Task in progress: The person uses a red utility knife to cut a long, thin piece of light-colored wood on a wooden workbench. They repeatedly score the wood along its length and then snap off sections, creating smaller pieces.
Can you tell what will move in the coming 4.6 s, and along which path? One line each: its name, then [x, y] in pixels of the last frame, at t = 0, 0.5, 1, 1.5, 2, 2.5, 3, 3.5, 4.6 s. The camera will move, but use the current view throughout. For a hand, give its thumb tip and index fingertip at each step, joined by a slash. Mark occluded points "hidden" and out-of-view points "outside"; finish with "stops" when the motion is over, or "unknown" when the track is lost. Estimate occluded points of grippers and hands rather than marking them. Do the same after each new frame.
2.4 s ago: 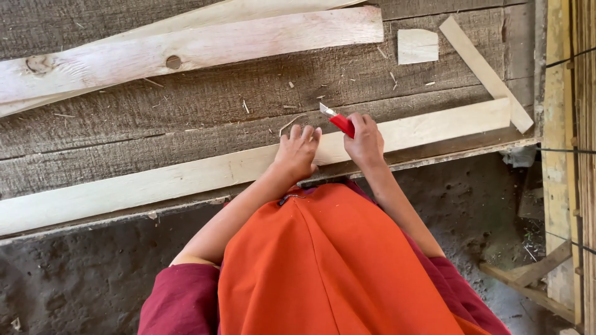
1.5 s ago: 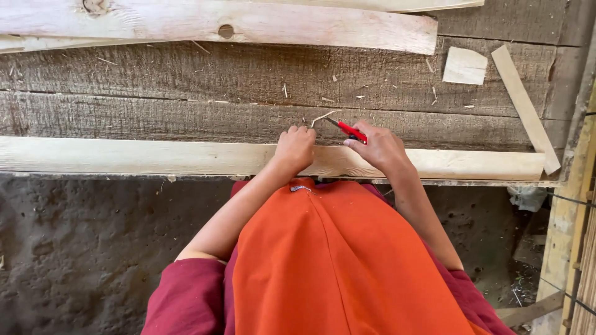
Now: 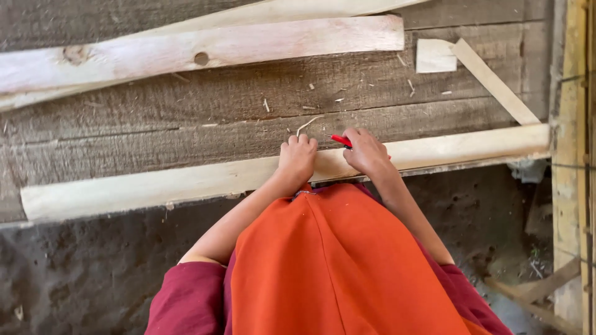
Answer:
red utility knife: [344, 141] [389, 136] [491, 113] [480, 105] [452, 95] [361, 131] [295, 151] [296, 152] [184, 158]
long cream wood strip: [284, 169] [275, 172] [307, 165] [317, 165] [310, 166] [296, 169] [286, 169] [289, 169] [275, 174]
short narrow wood strip: [498, 86] [498, 86] [501, 86] [488, 89] [462, 69] [451, 69] stops
left hand: [307, 156]/[309, 149] [362, 153]/[367, 146] [440, 151]/[450, 141] [449, 149]/[462, 134] [429, 147]/[436, 135] [342, 153]/[341, 144] [281, 166]/[276, 160] [274, 165]/[268, 157] [172, 176]/[169, 170]
right hand: [347, 151]/[346, 139] [384, 145]/[390, 136] [479, 114]/[492, 92] [476, 103]/[480, 79] [448, 102]/[449, 79] [358, 140]/[360, 134] [294, 159]/[297, 154] [297, 161]/[299, 152] [187, 168]/[187, 163]

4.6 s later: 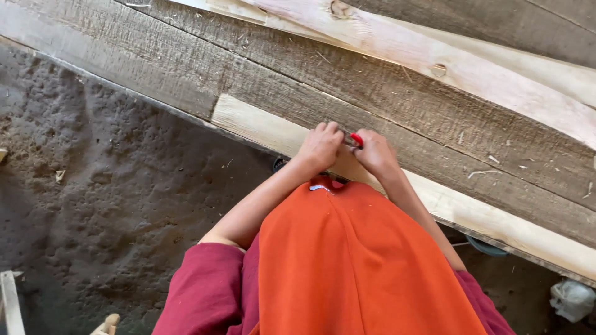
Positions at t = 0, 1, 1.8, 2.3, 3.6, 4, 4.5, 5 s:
red utility knife: [357, 140] [417, 111] [466, 56] [433, 59] [418, 92] [397, 111] [420, 129] [435, 130]
long cream wood strip: [433, 198] [450, 207] stops
pinkish wood strip with knothole: [414, 51] [414, 51] [395, 26] [392, 14] stops
pale wood strip with dark ragged end: [461, 51] [461, 51] [461, 51] [463, 53] [379, 62] [332, 77] [312, 68] [314, 76]
left hand: [335, 149]/[336, 143] [376, 114]/[373, 107] [405, 34]/[403, 18] [379, 60]/[383, 61] [350, 50]/[350, 62] [331, 72]/[324, 82] [310, 82]/[301, 80] [326, 87]/[313, 88]
right hand: [355, 150]/[356, 146] [403, 119]/[409, 111] [476, 47]/[471, 45] [420, 64]/[430, 38] [403, 101]/[415, 59] [384, 122]/[396, 80] [415, 136]/[425, 106] [426, 131]/[435, 113]

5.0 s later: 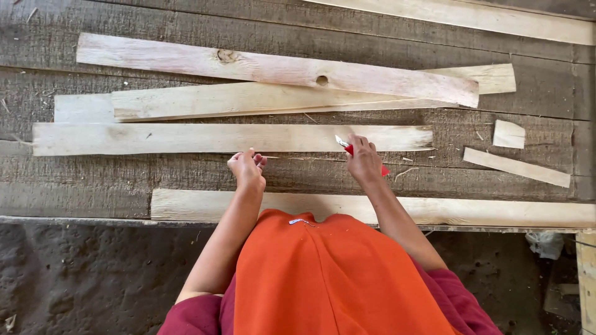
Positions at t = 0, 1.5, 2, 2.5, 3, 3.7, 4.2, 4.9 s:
red utility knife: [356, 153] [367, 155] stops
left hand: [251, 150]/[241, 154] [315, 148]/[273, 122] [311, 144]/[272, 123] stops
right hand: [349, 157]/[350, 139] [354, 162]/[368, 139] stops

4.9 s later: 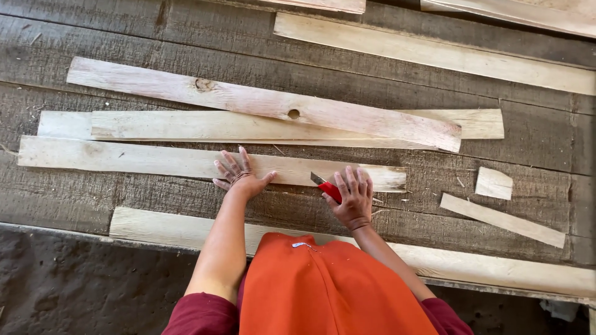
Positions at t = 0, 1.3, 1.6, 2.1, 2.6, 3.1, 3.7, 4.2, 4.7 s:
left hand: [276, 174]/[241, 148] [265, 180]/[241, 147] [259, 189]/[246, 153] [272, 188]/[275, 156] [273, 182]/[274, 154] [266, 169]/[272, 152] [265, 174]/[271, 152] [268, 177]/[272, 152] [270, 178]/[272, 152]
right hand: [324, 193]/[336, 172] [309, 211]/[310, 200] [301, 222]/[307, 206] [291, 237]/[302, 210] [297, 233]/[302, 210] [299, 234]/[302, 211] stops

